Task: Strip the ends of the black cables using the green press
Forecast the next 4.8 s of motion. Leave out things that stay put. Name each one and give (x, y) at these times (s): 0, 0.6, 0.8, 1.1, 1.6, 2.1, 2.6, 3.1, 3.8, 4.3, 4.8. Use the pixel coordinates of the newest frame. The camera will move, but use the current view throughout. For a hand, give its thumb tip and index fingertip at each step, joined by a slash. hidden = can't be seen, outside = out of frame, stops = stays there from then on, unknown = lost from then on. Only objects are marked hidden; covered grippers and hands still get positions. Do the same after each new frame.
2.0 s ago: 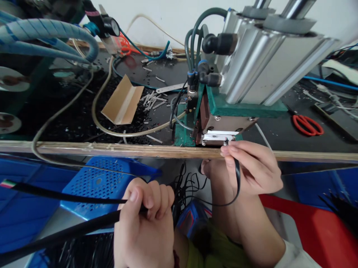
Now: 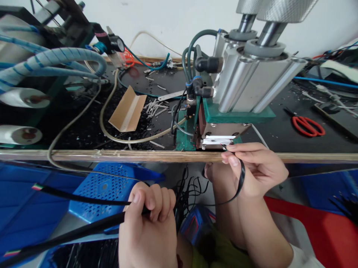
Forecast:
bundle of black cables: (112, 221) (113, 221) (113, 221) (115, 219) (112, 221) (111, 221) (112, 221) (117, 220) stops
flat black cable: (243, 173) (245, 175) (244, 174) (231, 171) (220, 170) (241, 173) (228, 174) (226, 173) (222, 173) stops
right hand: (227, 154)/(236, 156) (230, 155)/(239, 157) (229, 155)/(239, 156) (235, 155)/(238, 158) (225, 150)/(223, 157) (226, 154)/(235, 157) (218, 155)/(223, 160) (216, 152)/(218, 159) (215, 152)/(214, 158) stops

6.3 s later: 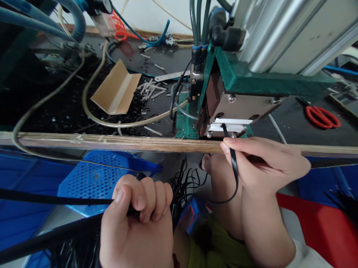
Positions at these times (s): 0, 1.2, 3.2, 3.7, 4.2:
bundle of black cables: (96, 223) (74, 247) hidden hidden hidden
flat black cable: (234, 165) (186, 191) hidden hidden hidden
left hand: (127, 180)/(137, 214) (130, 187)/(150, 211) unknown
right hand: (229, 139)/(221, 145) (196, 197)/(190, 207) unknown

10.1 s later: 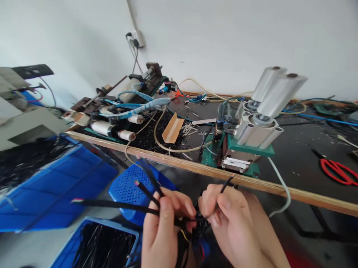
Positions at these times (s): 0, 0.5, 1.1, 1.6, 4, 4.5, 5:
bundle of black cables: hidden (157, 209) (152, 214) (149, 224) hidden hidden (165, 197)
flat black cable: (223, 189) (188, 209) (182, 219) (185, 232) (237, 176) (235, 179) (217, 191)
right hand: (215, 194)/(206, 218) (185, 222)/(203, 235) (184, 227)/(202, 244) (185, 241)/(196, 267) (232, 160)/(235, 183) (230, 163)/(232, 184) (212, 197)/(215, 223)

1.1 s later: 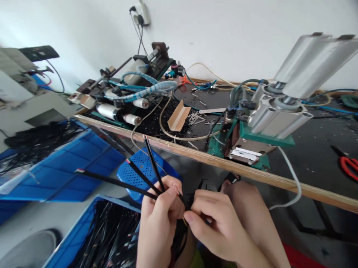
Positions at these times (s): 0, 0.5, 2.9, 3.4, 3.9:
bundle of black cables: (154, 196) (151, 205) hidden hidden (168, 181)
flat black cable: (183, 203) (187, 215) (243, 166) (240, 168) (221, 179)
right hand: (186, 210)/(203, 228) (187, 223)/(197, 248) (240, 148)/(240, 172) (238, 151)/(237, 174) (216, 184)/(217, 209)

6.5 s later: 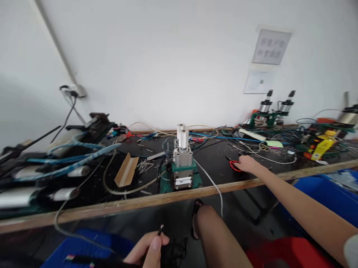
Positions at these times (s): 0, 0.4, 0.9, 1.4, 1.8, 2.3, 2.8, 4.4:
flat black cable: hidden hidden (167, 252) (170, 256) outside outside outside (163, 251)
red-handled scissors: (234, 165) (231, 164) outside outside outside outside outside (209, 192)
right hand: (228, 164)/(232, 159) (226, 162)/(230, 160) outside outside outside outside outside unknown

